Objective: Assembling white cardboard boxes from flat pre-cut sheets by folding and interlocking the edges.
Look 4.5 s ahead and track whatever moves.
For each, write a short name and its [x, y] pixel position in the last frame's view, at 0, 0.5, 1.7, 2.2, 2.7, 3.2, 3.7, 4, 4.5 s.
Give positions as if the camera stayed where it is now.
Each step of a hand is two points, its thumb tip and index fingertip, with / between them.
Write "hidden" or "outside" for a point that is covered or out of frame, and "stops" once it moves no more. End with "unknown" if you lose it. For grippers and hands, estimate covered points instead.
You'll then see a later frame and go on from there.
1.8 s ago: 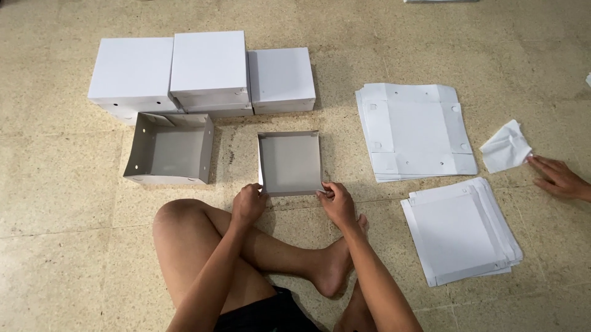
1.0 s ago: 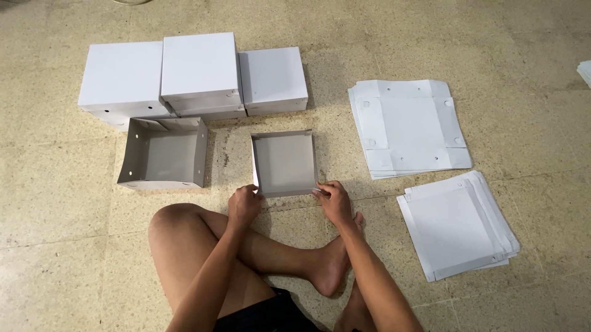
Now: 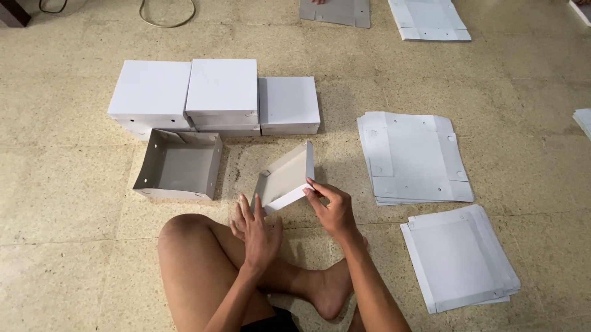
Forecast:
shallow white cardboard box lid: [284, 179] [266, 186] [274, 211] [262, 212] [259, 210] stops
left hand: [280, 218]/[259, 195] [286, 214]/[289, 212] [278, 211]/[289, 212] [273, 212]/[281, 209] stops
right hand: [305, 190]/[306, 179] [289, 213]/[279, 200] [289, 213]/[287, 196] [278, 217]/[283, 208] [281, 214]/[280, 209] [279, 215]/[276, 211] [278, 214]/[277, 209] [281, 214]/[279, 210] [279, 218]/[280, 215]

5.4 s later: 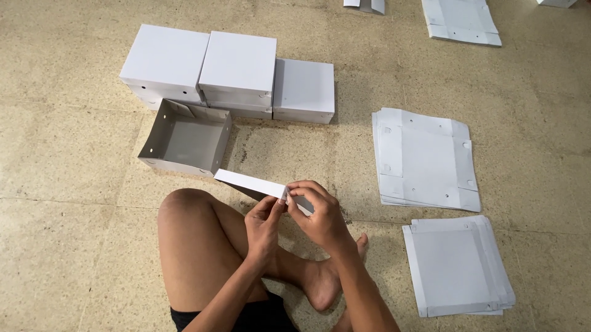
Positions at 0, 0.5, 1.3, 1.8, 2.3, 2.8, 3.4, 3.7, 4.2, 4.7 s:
shallow white cardboard box lid: [264, 192] [265, 195] [264, 200] [265, 199] [268, 194] [269, 204] [273, 190] [270, 193] [268, 198] [288, 188]
left hand: [283, 197]/[288, 193] [285, 196]/[288, 197] [299, 192]/[302, 191] [304, 197]/[304, 191] [297, 195]/[298, 191] [292, 199]/[294, 193] [282, 196]/[290, 191] [282, 194]/[287, 193] [282, 192]/[287, 189] [299, 201]/[297, 205]
right hand: [289, 198]/[290, 197] [289, 196]/[292, 198] [305, 191]/[303, 190] [312, 191]/[308, 190] [303, 192]/[300, 189] [300, 194]/[298, 193] [293, 195]/[295, 194] [291, 195]/[289, 193] [296, 202]/[288, 190] [317, 209]/[307, 187]

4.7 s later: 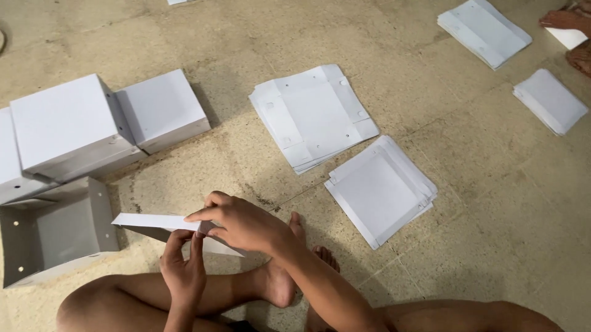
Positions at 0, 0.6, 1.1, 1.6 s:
shallow white cardboard box lid: [174, 231] [199, 224] [196, 224] [193, 223]
left hand: [197, 233]/[199, 238] [224, 231]/[230, 238] [237, 220]/[243, 225] [239, 216]/[245, 213]
right hand: [213, 233]/[189, 219] [243, 224]/[212, 211] [251, 219]/[220, 200] [245, 214]/[232, 199]

